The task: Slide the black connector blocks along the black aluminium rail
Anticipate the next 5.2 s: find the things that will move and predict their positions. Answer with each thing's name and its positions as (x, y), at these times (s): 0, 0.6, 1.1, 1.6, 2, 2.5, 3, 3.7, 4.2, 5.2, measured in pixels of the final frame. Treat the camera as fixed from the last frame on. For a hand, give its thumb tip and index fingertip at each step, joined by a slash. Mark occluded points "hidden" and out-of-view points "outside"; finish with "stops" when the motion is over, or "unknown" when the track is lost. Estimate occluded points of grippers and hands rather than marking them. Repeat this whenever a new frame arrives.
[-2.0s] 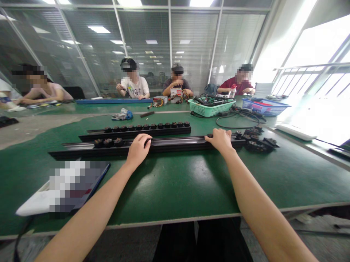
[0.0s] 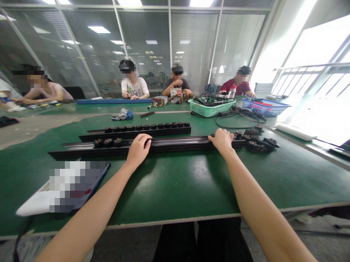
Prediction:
black connector block: (213, 135) (214, 135) (215, 135) (215, 135) (217, 136) (218, 136) (219, 135) (222, 135) (223, 135) (225, 135)
right hand: (210, 137)/(217, 134) (212, 136)/(219, 134) (213, 136)/(221, 134) (213, 136)/(221, 133) (214, 137)/(222, 134) (216, 136)/(224, 134) (217, 136)/(225, 134) (219, 136)/(228, 134) (220, 136)/(229, 134) (224, 136)/(233, 133)

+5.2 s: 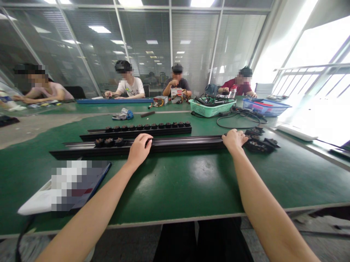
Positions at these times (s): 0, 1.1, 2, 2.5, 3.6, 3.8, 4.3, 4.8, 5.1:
black connector block: (226, 135) (229, 136) (231, 136) (232, 136) (234, 135) (234, 135) stops

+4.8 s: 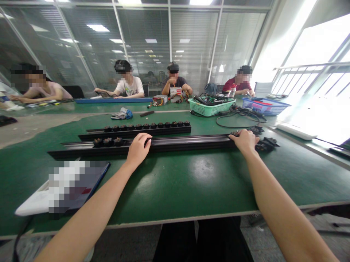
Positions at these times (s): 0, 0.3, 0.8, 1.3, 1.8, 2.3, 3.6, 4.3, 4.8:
black connector block: (236, 135) (237, 134) (238, 135) (239, 135) (240, 134) hidden (244, 135) stops

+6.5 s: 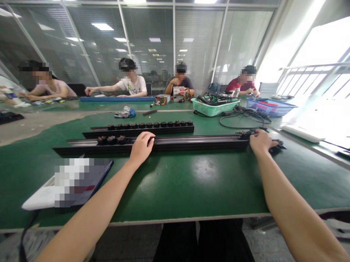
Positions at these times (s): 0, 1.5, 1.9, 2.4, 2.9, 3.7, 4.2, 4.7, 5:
black connector block: hidden (145, 139) (146, 140) (146, 139) (146, 140) (153, 140) (154, 139) stops
black connector block: (121, 140) (114, 141) (116, 141) (117, 140) (137, 140) hidden hidden hidden hidden
left hand: (153, 139)/(156, 138) (126, 139)/(127, 138) (122, 142)/(127, 137) (120, 141)/(127, 138) (134, 135)/(138, 134) (143, 137)/(146, 138) stops
right hand: (254, 136)/(254, 132) (144, 143)/(147, 137) (145, 143)/(148, 139) (143, 142)/(148, 139) (145, 142)/(149, 140) (149, 141)/(155, 139) (150, 141)/(156, 141) stops

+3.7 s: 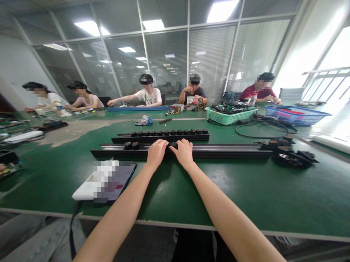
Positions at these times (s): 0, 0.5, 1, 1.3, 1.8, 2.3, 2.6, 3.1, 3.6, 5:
black connector block: (174, 146) (176, 145) (177, 145) (178, 145) (179, 145) (180, 145) stops
right hand: (171, 147)/(176, 145) (172, 146)/(177, 147) (174, 146)/(178, 146) (175, 146)/(179, 146) (176, 146)/(180, 146) (177, 146)/(181, 146) (177, 145)/(181, 145) (177, 146)/(181, 145) (178, 146)/(182, 145) (180, 145)/(184, 144)

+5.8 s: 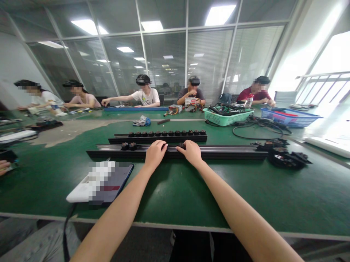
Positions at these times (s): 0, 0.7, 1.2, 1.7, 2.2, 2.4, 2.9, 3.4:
right hand: (178, 147)/(184, 147) (182, 146)/(186, 146) (183, 146)/(187, 146) stops

